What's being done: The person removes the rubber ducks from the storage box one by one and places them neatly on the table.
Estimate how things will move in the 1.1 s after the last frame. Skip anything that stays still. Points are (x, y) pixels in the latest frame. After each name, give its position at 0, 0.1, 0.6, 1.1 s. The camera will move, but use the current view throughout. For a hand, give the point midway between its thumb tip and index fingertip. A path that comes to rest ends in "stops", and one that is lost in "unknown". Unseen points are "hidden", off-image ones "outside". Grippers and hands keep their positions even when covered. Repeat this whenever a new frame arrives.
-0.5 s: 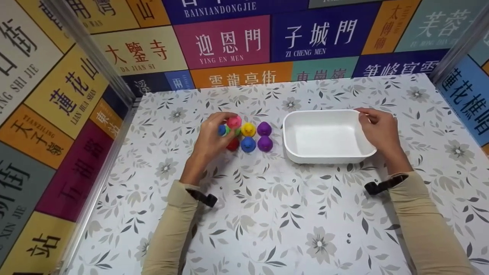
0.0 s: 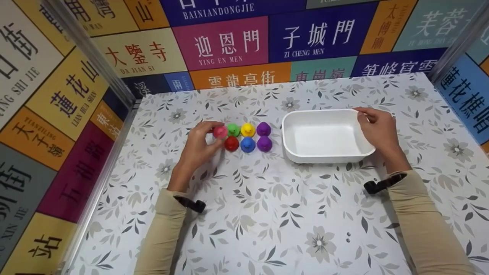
pink rubber duck: (220, 132) (218, 134) (216, 143) (217, 144)
left hand: (228, 128) (226, 130) (225, 140) (222, 142)

